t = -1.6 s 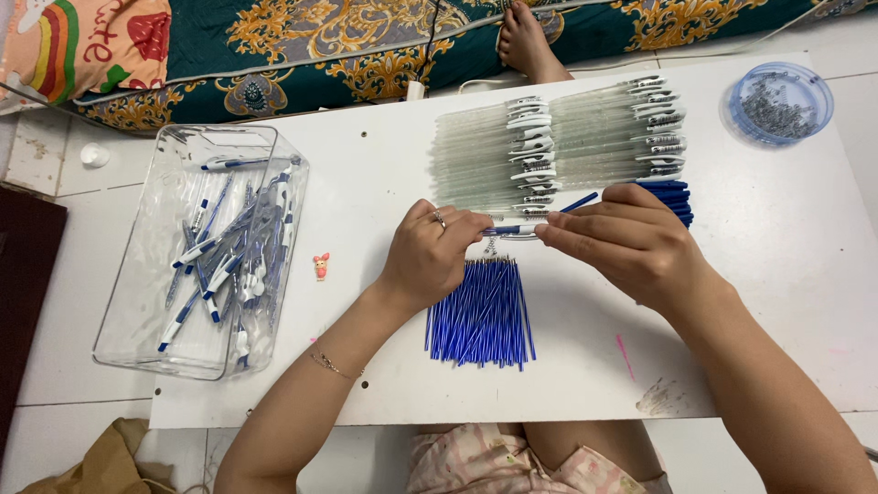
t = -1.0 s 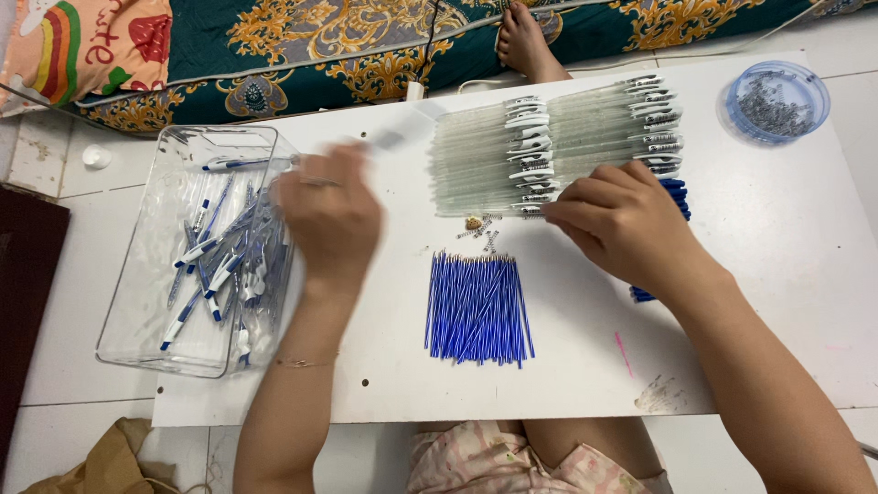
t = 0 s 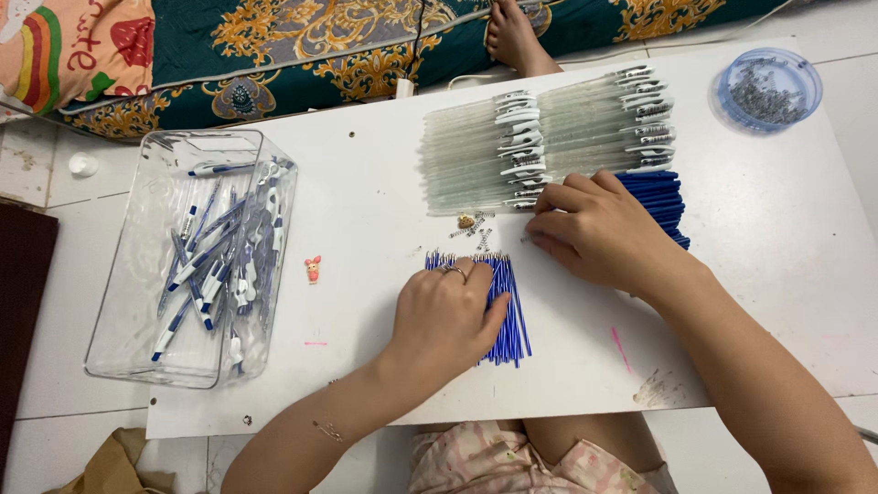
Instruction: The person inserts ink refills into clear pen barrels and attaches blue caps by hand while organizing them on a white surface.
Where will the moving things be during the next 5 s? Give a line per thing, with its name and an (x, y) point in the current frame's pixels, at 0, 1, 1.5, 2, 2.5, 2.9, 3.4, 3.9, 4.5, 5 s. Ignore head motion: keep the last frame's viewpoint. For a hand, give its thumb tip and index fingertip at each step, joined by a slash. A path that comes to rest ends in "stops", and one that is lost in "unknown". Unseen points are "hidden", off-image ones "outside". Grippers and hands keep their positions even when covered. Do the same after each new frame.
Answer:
blue ink refill: hidden (480, 272) (482, 271) (497, 233) (616, 152) (613, 156) (609, 162) (611, 168) (621, 172) (628, 176)
small metal spring: (525, 239) (514, 250) (526, 231) (540, 209) (557, 184) (555, 182) (551, 185) (549, 185) (554, 192) hidden
left hand: (504, 294)/(484, 284) (487, 287)/(482, 283) (488, 278)/(484, 274) (445, 221)/(465, 212) (446, 215)/(451, 212) (445, 211)/(450, 208) (445, 203)/(442, 207) (428, 214)/(431, 211) (419, 206)/(436, 206) (434, 209)/(444, 210)
right hand: (537, 237)/(540, 233) (513, 241)/(523, 246) (505, 257)/(518, 261) (543, 212)/(538, 221) (570, 182)/(568, 171) (567, 181)/(567, 170) (564, 185)/(564, 174) (562, 185)/(560, 179) (567, 191)/(564, 186) (570, 191)/(564, 190)

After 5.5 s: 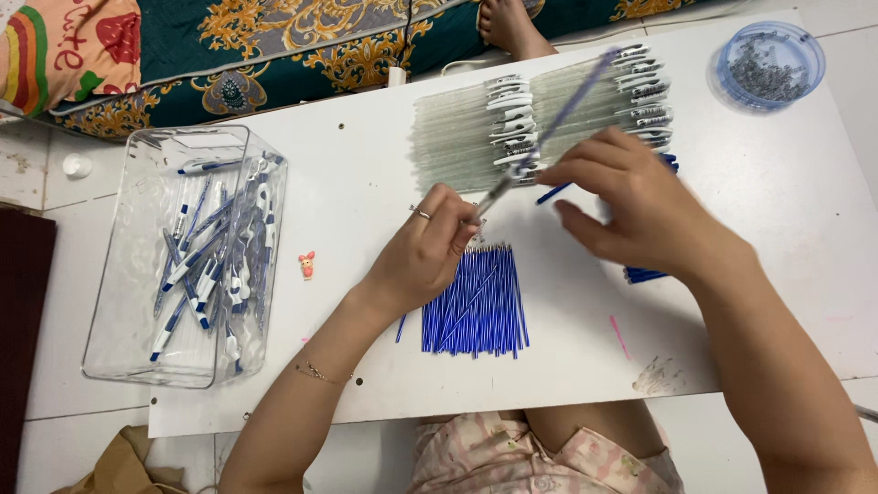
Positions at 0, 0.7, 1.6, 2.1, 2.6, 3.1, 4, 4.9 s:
clear pen barrel with white clip: (487, 202) (464, 199) (466, 186) (473, 204) (473, 212) (389, 152) hidden hidden
blue pen cap: (554, 192) (558, 204) (539, 168) (525, 197) (522, 210) hidden hidden hidden
left hand: (471, 227)/(475, 219) (457, 211)/(470, 193) (421, 195)/(448, 177) (451, 199)/(465, 188) (445, 202)/(461, 200) (361, 156)/(357, 172) (442, 262)/(427, 267) (474, 271)/(470, 270)
right hand: (561, 201)/(540, 182) (582, 196)/(585, 199) (591, 145)/(570, 161) (553, 184)/(532, 192) (542, 197)/(523, 195) (519, 212)/(516, 175) (509, 221)/(514, 215) (508, 199)/(521, 199)

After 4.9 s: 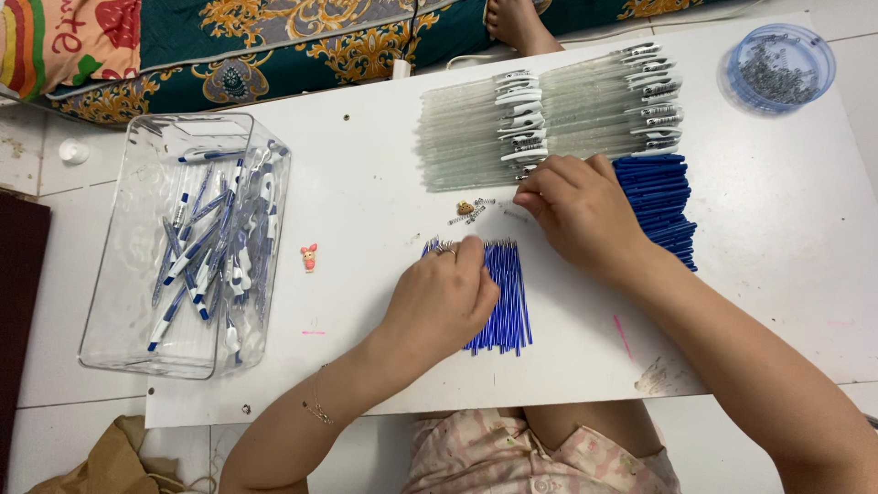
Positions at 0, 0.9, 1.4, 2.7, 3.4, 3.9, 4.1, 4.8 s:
clear pen barrel with white clip: hidden hidden hidden hidden (488, 185) (489, 178) (488, 178) (501, 208)
blue ink refill: hidden (484, 246) (481, 246) (488, 245) (602, 130) (626, 110) (629, 112) (603, 146)
small metal spring: hidden (515, 222) (512, 227) hidden (555, 163) (560, 156) hidden hidden
left hand: (480, 266)/(476, 265) (477, 255)/(478, 252) (474, 250)/(476, 249) (496, 245)/(488, 236) (437, 202)/(445, 194) (432, 197)/(443, 196) (436, 195)/(447, 196) (481, 227)/(481, 225)
right hand: (516, 194)/(528, 195) (517, 213)/(531, 211) (512, 220)/(526, 217) (509, 230)/(522, 238) (560, 161)/(562, 158) (571, 148)/(568, 140) (573, 147)/(569, 140) (544, 194)/(545, 167)

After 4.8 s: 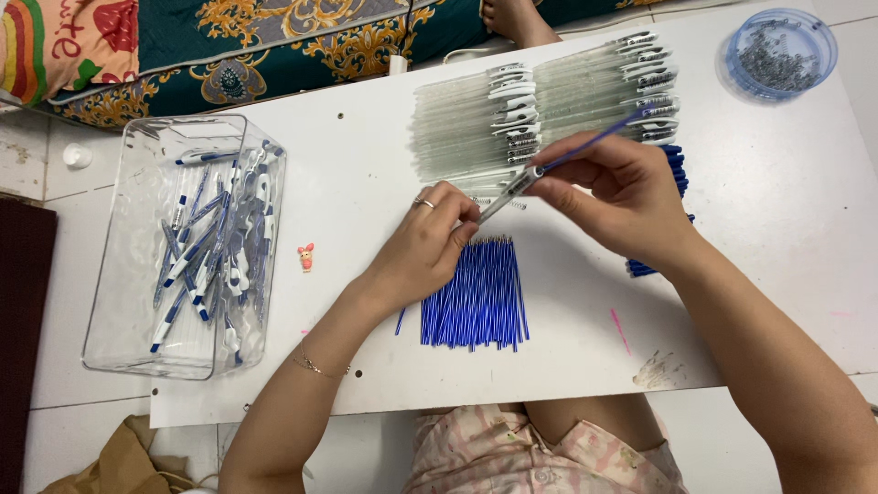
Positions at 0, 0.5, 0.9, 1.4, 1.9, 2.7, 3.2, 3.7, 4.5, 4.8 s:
clear pen barrel with white clip: (494, 204) (476, 190) (479, 187) (476, 177) (479, 183) (478, 187) (488, 203) (340, 124) hidden hidden
blue pen cap: hidden (618, 225) (612, 194) (584, 137) (564, 165) (560, 170) (550, 197) hidden hidden hidden
small metal spring: (514, 204) (514, 204) (514, 204) (514, 204) (514, 204) (514, 204) (514, 204) (514, 204) (518, 222) (519, 226)
left hand: (475, 224)/(474, 222) (456, 215)/(466, 214) (454, 212)/(462, 213) (424, 209)/(452, 188) (426, 199)/(451, 188) (410, 187)/(434, 188) (438, 199)/(444, 202) (304, 165)/(300, 139) (355, 158)/(339, 141) (545, 338)/(537, 311)
right hand: (535, 189)/(535, 162) (621, 236)/(611, 223) (604, 205)/(603, 205) (602, 143)/(582, 113) (570, 162)/(568, 159) (592, 152)/(575, 160) (545, 203)/(560, 189) (548, 185)/(552, 170) (531, 219)/(534, 217) (532, 218)/(532, 217)

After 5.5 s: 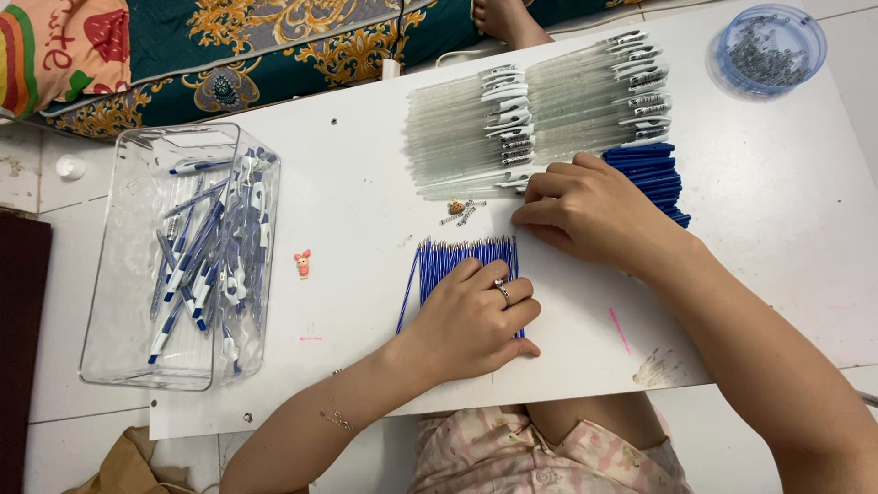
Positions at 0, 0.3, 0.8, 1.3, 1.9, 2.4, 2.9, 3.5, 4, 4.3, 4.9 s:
clear pen barrel with white clip: (477, 185) (477, 185) (477, 185) (476, 182) (476, 179) (488, 172) (460, 167) (470, 174) (475, 185) (466, 160) (471, 161)
blue ink refill: (517, 285) (525, 283) (531, 300) (573, 159) (636, 128) (636, 108) (518, 83) hidden hidden hidden hidden
blue pen cap: hidden hidden hidden hidden hidden hidden hidden (619, 224) (578, 186) (570, 143) (583, 128)
small metal spring: (516, 226) (525, 237) (534, 232) (548, 226) (569, 197) hidden hidden hidden hidden hidden hidden
left hand: (540, 352)/(525, 312) (540, 346)/(526, 313) (475, 235)/(488, 233) (434, 202)/(437, 197) (440, 198)/(438, 197) (438, 192)/(445, 194) (445, 195)/(453, 204) (450, 201)/(460, 210) (449, 200)/(455, 198) (422, 182)/(431, 185) (413, 177)/(418, 172)
right hand: (528, 221)/(523, 224) (537, 226)/(527, 232) (551, 265)/(541, 269) (547, 230)/(545, 222) (575, 193)/(572, 184) (564, 155)/(567, 142) (573, 233)/(559, 204) (621, 235)/(615, 233) (581, 188)/(561, 194) (594, 150)/(561, 129) (614, 124)/(578, 114)

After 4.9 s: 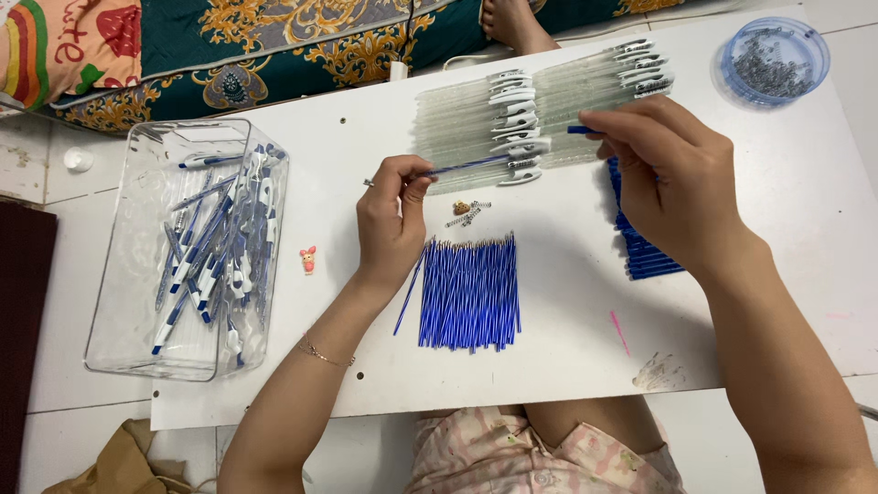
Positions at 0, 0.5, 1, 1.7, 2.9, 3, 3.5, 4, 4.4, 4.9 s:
clear pen barrel with white clip: (480, 161) (479, 161) (477, 169) (490, 184) hidden hidden hidden hidden hidden hidden
blue pen cap: (593, 130) (579, 150) (567, 163) (547, 182) hidden hidden hidden hidden hidden hidden
blue ink refill: (409, 290) (409, 290) (409, 290) (409, 290) (409, 290) (409, 290) (409, 290) (413, 279) (410, 272) (434, 232)
left hand: (423, 175)/(428, 170) (408, 169)/(406, 171) (401, 168)/(404, 176) (416, 181)/(423, 189) (198, 237)/(193, 253) (207, 244)/(205, 267) (289, 253)/(244, 236) (403, 295)/(390, 292) (407, 280)/(394, 306) (435, 241)/(440, 240)
right hand: (624, 127)/(588, 116) (601, 145)/(599, 148) (582, 154)/(584, 160) (562, 185)/(556, 177) (528, 218)/(520, 214) (526, 216)/(519, 214) (527, 208)/(527, 206) (499, 212)/(500, 206) (495, 206)/(499, 201) (494, 214)/(495, 208)

